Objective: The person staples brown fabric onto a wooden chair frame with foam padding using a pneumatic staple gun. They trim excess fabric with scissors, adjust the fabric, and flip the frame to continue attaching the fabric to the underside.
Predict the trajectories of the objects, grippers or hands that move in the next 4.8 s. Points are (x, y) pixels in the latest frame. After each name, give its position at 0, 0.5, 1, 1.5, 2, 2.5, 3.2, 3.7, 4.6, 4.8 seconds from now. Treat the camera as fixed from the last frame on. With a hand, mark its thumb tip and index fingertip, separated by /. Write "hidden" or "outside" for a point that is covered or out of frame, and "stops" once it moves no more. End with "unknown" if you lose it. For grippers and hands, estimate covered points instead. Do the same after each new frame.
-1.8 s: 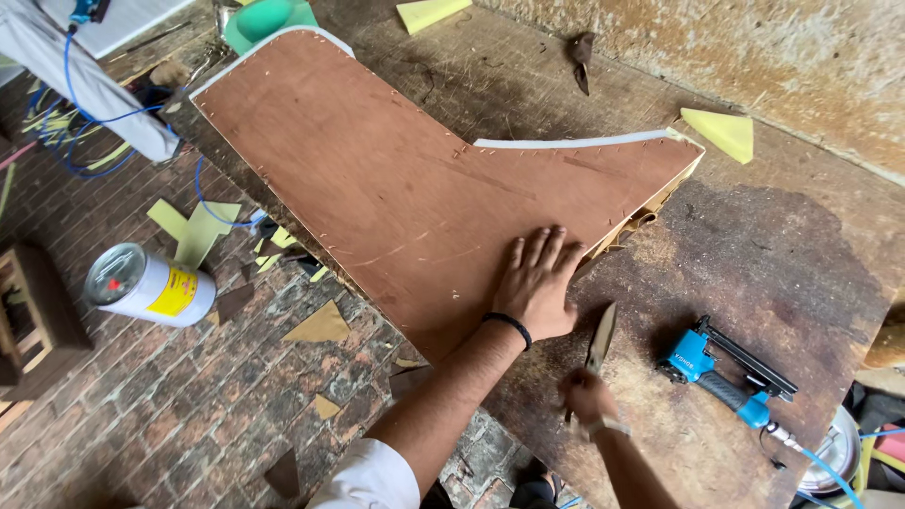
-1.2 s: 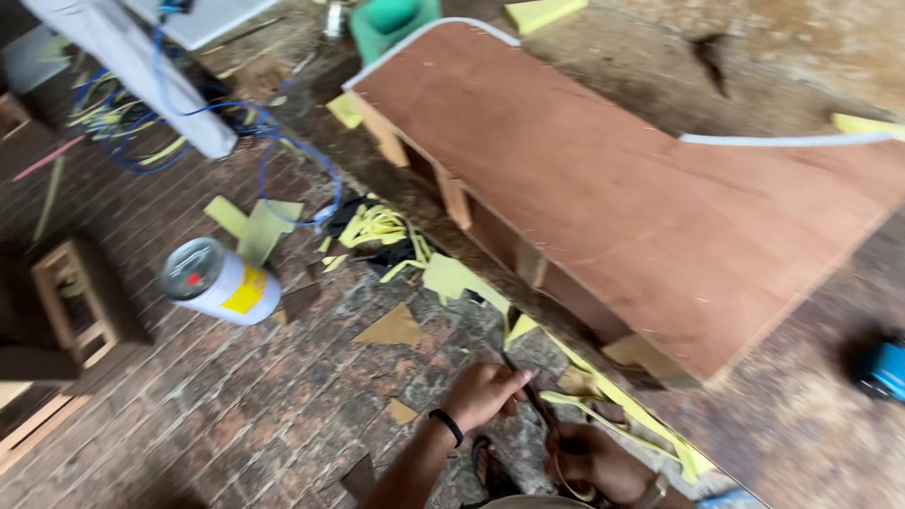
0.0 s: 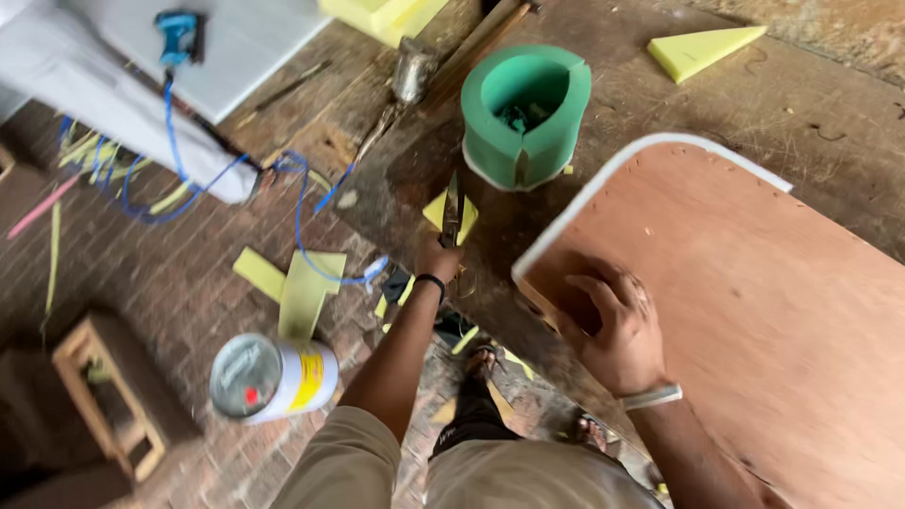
plywood chair side frame with white foam edging: (785, 346) (785, 346) (880, 439) outside outside stops
large brass-handled scissors: (452, 223) (473, 196) (465, 197) stops
left hand: (462, 247)/(456, 251) (479, 221)/(460, 199) (616, 235)/(639, 229) (662, 400)/(654, 322) outside outside outside outside outside outside
right hand: (566, 320)/(578, 282) (575, 321)/(603, 265) (590, 349)/(613, 292) (656, 501)/(723, 438) outside outside outside outside outside outside

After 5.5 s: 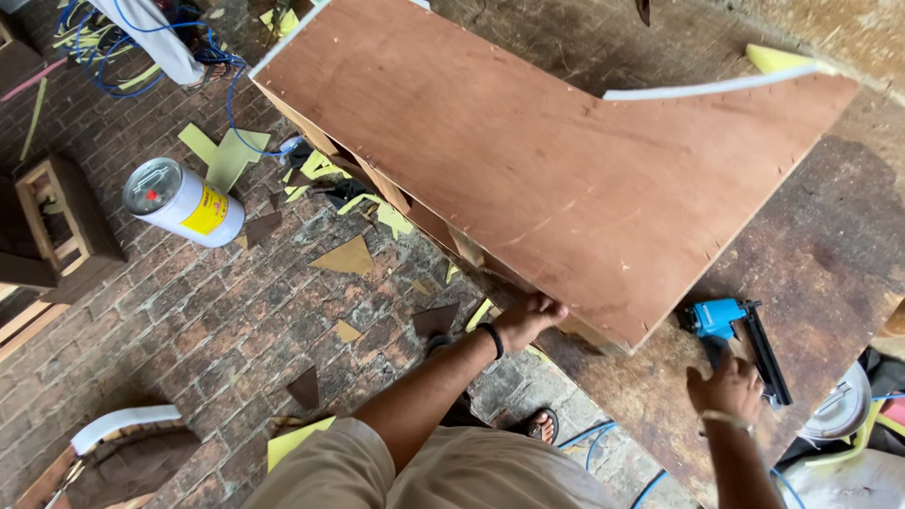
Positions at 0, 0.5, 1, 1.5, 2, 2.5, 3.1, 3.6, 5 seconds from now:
large brass-handled scissors: (257, 11) (257, 11) (257, 11) (257, 11) (284, 8) (148, 19) (224, 286) (334, 356) (446, 412)
blue pneumatic staple gun: (733, 339) hidden hidden hidden hidden hidden (699, 382) stops
left hand: (568, 303)/(565, 308) (357, 285)/(373, 274) (242, 170)/(254, 170) (297, 82)/(294, 75) (321, 53)/(320, 61) (212, 110)/(241, 100) (345, 304)/(354, 314) (513, 315)/(530, 319) (532, 293)/(521, 290)
right hand: (690, 368)/(723, 347) (427, 345)/(432, 340) (304, 228)/(301, 226) (284, 160)/(292, 160) (277, 156)/(290, 158) (227, 146)/(242, 136) (282, 311)/(296, 316) (368, 380)/(356, 388) (453, 427)/(441, 447)

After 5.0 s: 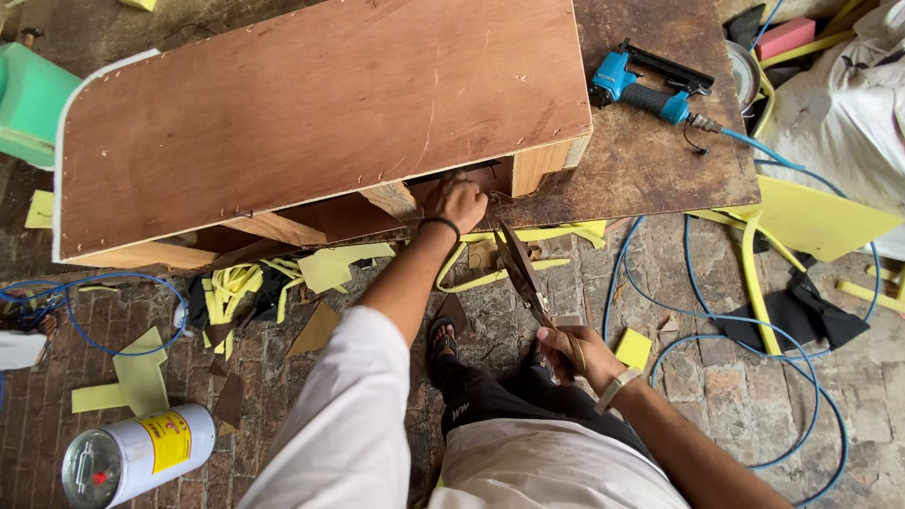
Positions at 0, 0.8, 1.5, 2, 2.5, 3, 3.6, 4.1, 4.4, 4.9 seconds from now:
large brass-handled scissors: (532, 290) (473, 268) (314, 311) (301, 317) (277, 323) (201, 355) (7, 381) (13, 259) (32, 226) hidden
left hand: (477, 195)/(467, 205) (449, 233)/(449, 252) (343, 249)/(342, 257) (357, 302)/(348, 297) (265, 230)/(260, 232) (252, 333)/(255, 328) (185, 355)/(197, 374) (95, 293)/(103, 297) (97, 313)/(104, 309) outside/(8, 465)
right hand: (541, 328)/(549, 354) (497, 305)/(517, 319) (420, 344)/(448, 354) (410, 347)/(436, 358) (398, 346)/(424, 354) (356, 364)/(384, 367) (214, 371)/(237, 374) (149, 258)/(165, 264) (158, 228)/(164, 215) outside

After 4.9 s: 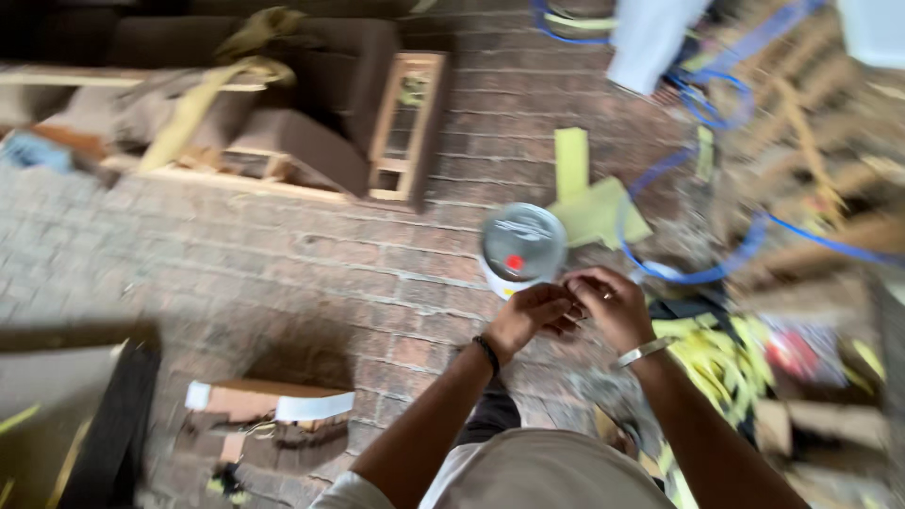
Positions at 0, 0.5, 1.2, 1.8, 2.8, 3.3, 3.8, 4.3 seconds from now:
brown fabric cover with a tan strip: (184, 106) (184, 106) (184, 106) (150, 181) (237, 227) (153, 214) (413, 426) (413, 426)
crumpled mustard and brown fabric: (269, 35) (269, 35) (269, 35) (269, 35) (269, 35) (269, 35) (173, 130) (168, 110)
left hand: (561, 303)/(571, 300) (412, 286)/(418, 271) (356, 240)/(350, 233) (297, 236)/(296, 227) (300, 253)/(260, 251) (233, 267)/(190, 278) (205, 305)/(153, 318) (237, 337)/(188, 350)
right hand: (576, 286)/(570, 280) (414, 273)/(406, 267) (372, 208)/(372, 208) (338, 191)/(352, 219) (393, 165)/(390, 167) (365, 158)/(367, 159) (334, 151)/(340, 152) (257, 40)/(240, 36)

